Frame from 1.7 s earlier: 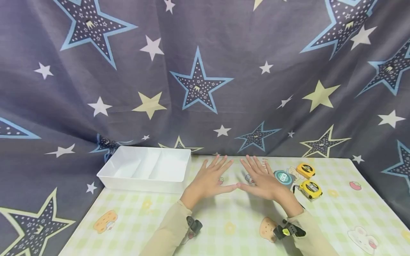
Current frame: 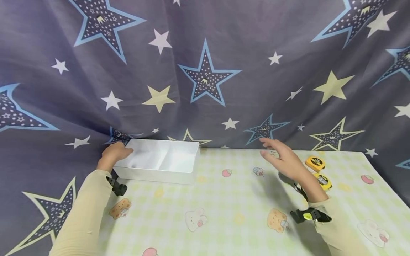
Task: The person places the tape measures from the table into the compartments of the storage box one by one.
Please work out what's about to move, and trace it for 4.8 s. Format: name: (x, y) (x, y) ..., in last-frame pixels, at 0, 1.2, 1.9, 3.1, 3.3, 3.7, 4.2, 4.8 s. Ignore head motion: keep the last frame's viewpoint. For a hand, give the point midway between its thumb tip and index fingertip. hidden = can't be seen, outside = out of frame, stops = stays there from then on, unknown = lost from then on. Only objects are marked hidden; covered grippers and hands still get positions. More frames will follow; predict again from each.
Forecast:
white compartment storage box: (156, 161) (178, 162) (207, 164) (220, 164) stops
left hand: (123, 148) (140, 153) (167, 155) (178, 151) stops
right hand: (254, 144) (284, 158) (281, 166) (279, 169) (278, 169) stops

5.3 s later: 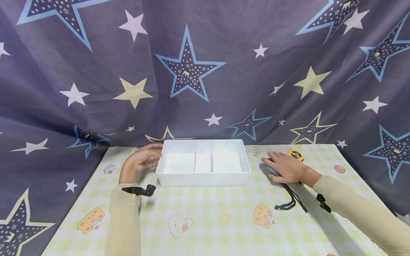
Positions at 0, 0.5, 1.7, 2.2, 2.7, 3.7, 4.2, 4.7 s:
teal and grey tape measure: (270, 169) (270, 169) (270, 169) (270, 170) (270, 171) (268, 162) (264, 155) (251, 153)
right hand: (259, 167) (258, 168) (258, 168) (258, 168) (258, 169) (255, 160) (251, 152) (238, 150)

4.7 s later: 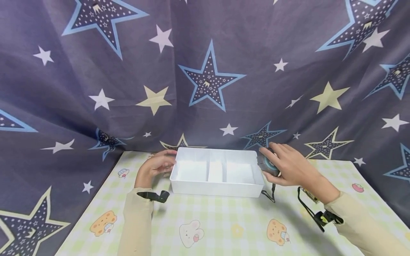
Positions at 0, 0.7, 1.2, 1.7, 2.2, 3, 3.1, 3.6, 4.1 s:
teal and grey tape measure: (268, 163) (259, 151) (245, 139) (229, 134) (213, 130) (201, 135) (201, 138) (198, 145) (195, 151)
right hand: (255, 159) (245, 148) (230, 137) (213, 131) (199, 128) (187, 135) (187, 137) (185, 144) (184, 151)

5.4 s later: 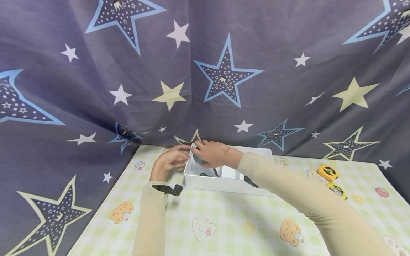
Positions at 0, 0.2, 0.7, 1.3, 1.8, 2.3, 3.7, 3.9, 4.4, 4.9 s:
teal and grey tape measure: (202, 157) (204, 158) (209, 161) (207, 162) (203, 163) (203, 164) (201, 168) stops
right hand: (192, 157) (195, 159) (201, 163) (199, 165) (196, 167) (194, 167) (194, 169) (193, 168) (193, 166) (198, 163)

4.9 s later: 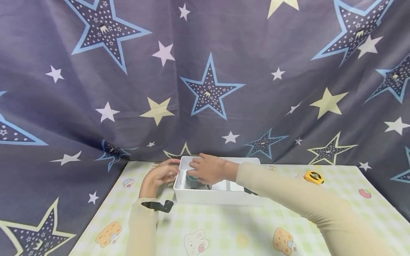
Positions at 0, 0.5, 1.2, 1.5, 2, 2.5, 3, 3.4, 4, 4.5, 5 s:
right hand: (188, 175) (208, 166) (259, 156) (276, 165) (294, 182) (302, 186) (304, 192) stops

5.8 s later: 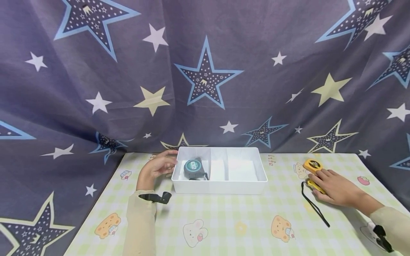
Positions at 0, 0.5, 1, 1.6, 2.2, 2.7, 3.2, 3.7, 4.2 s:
yellow tape measure with black strap: (317, 186) (314, 180) (306, 170) (296, 155) (287, 143) (277, 140) (264, 136) (247, 126) (241, 129)
right hand: (302, 184) (299, 176) (291, 165) (282, 150) (274, 137) (264, 135) (252, 131) (237, 121) (231, 127)

